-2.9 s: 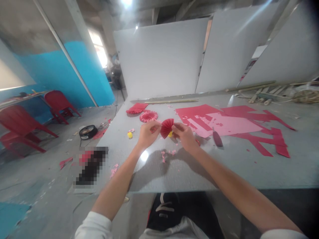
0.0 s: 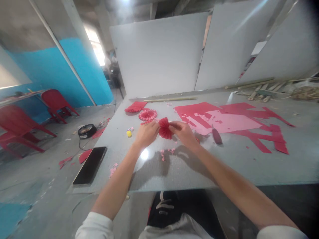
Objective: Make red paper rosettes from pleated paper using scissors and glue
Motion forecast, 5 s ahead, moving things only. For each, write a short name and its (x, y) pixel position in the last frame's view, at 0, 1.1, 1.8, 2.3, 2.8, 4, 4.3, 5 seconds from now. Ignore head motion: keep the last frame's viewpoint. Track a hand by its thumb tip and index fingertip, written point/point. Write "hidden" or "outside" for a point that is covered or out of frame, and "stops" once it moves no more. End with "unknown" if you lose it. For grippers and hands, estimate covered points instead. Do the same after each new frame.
small red pleated paper fan: (165, 128) (165, 134) (165, 135) (166, 137) (163, 130) (162, 125) (164, 127) (179, 119)
left hand: (158, 127)/(158, 130) (166, 129)/(163, 126) (161, 133)/(164, 129) (163, 135)/(165, 129) (160, 132)/(159, 127) (164, 129)/(158, 129) (166, 131)/(161, 129) (145, 129)/(145, 127)
right hand: (169, 126)/(167, 126) (170, 131)/(164, 129) (172, 127)/(169, 126) (171, 129)/(169, 128) (175, 125)/(173, 125) (167, 132)/(167, 126) (167, 135)/(167, 132) (181, 123)/(183, 119)

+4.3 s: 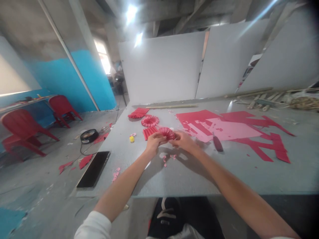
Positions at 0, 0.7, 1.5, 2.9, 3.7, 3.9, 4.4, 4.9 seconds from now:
small red pleated paper fan: (166, 133) (181, 126) (178, 131) stops
long pink paper strip: (203, 129) (203, 129) (203, 129) (204, 127) (197, 123) (203, 122) (176, 139) (175, 177)
left hand: (168, 137)/(164, 135) (147, 135)/(148, 132) (143, 137)/(146, 134) (150, 135)/(151, 131) (151, 136)/(153, 134) (151, 135)/(152, 134) (164, 130)/(168, 130) (164, 160)/(172, 158)
right hand: (169, 141)/(169, 138) (183, 129)/(184, 126) (187, 132)/(186, 130) (204, 136)/(204, 135) (204, 126)/(202, 122) (203, 123)/(202, 120) (182, 138)/(178, 133) (199, 139)/(199, 137)

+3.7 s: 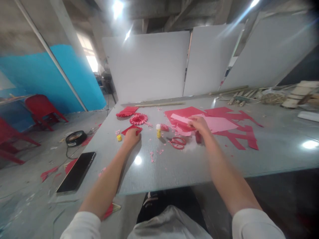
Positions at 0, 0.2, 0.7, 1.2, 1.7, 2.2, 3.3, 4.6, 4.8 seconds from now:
long pink paper strip: (181, 119) (186, 117) (159, 134) (157, 170) (163, 161) (154, 156) stops
pink paper strip: (183, 131) (183, 131) (183, 131) (183, 131) (180, 131) (175, 125) (149, 130) stops
left hand: (139, 134)/(141, 132) (139, 133)/(141, 132) (150, 127)/(154, 127) (150, 157)/(158, 154) (154, 150)/(162, 148) (146, 141)/(150, 138) (153, 132)/(153, 127) (157, 133)/(154, 133) (157, 133)/(154, 133)
right hand: (189, 122)/(188, 119) (188, 119)/(187, 117) (167, 134)/(164, 130) (185, 134)/(185, 133) (186, 137)/(183, 134) (178, 126)/(178, 123) (156, 134)/(156, 134) (156, 131)/(157, 131) (157, 132)/(157, 130)

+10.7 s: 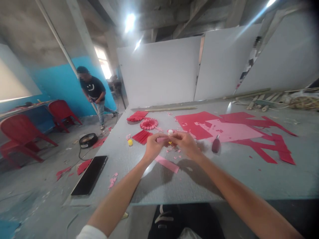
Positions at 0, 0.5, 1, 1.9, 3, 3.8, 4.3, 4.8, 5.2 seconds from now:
pink paper strip: (162, 139) (163, 140) (164, 140) (164, 139) (163, 138) (162, 135) (162, 135) (164, 132) (166, 132)
left hand: (170, 139)/(169, 138) (169, 141)/(170, 137) (169, 142)/(171, 139) (171, 140)/(171, 138) (171, 140)/(171, 136) (168, 138)/(164, 130) (168, 140)/(165, 131) (167, 136)/(161, 129) (169, 138)/(163, 133)

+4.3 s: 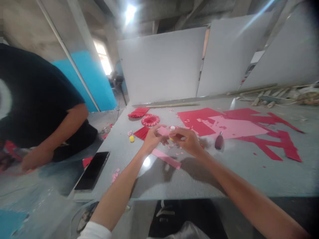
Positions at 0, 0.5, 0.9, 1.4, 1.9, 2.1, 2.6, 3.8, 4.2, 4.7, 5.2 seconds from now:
left hand: (170, 137)/(167, 127) (169, 132)/(162, 125) (171, 134)/(165, 129) (171, 134)/(169, 134) (172, 133)/(167, 130) (172, 132)/(166, 129) (174, 135)/(167, 128) (172, 137)/(170, 130) (172, 135)/(169, 129) stops
right hand: (172, 136)/(170, 136) (171, 135)/(171, 135) (172, 135)/(172, 134) (172, 134)/(171, 134) (172, 131)/(176, 130) (172, 131)/(175, 131) (171, 131)/(172, 135) (171, 131)/(172, 137) (171, 131)/(170, 136) (169, 134)/(169, 136) (169, 134)/(171, 139)

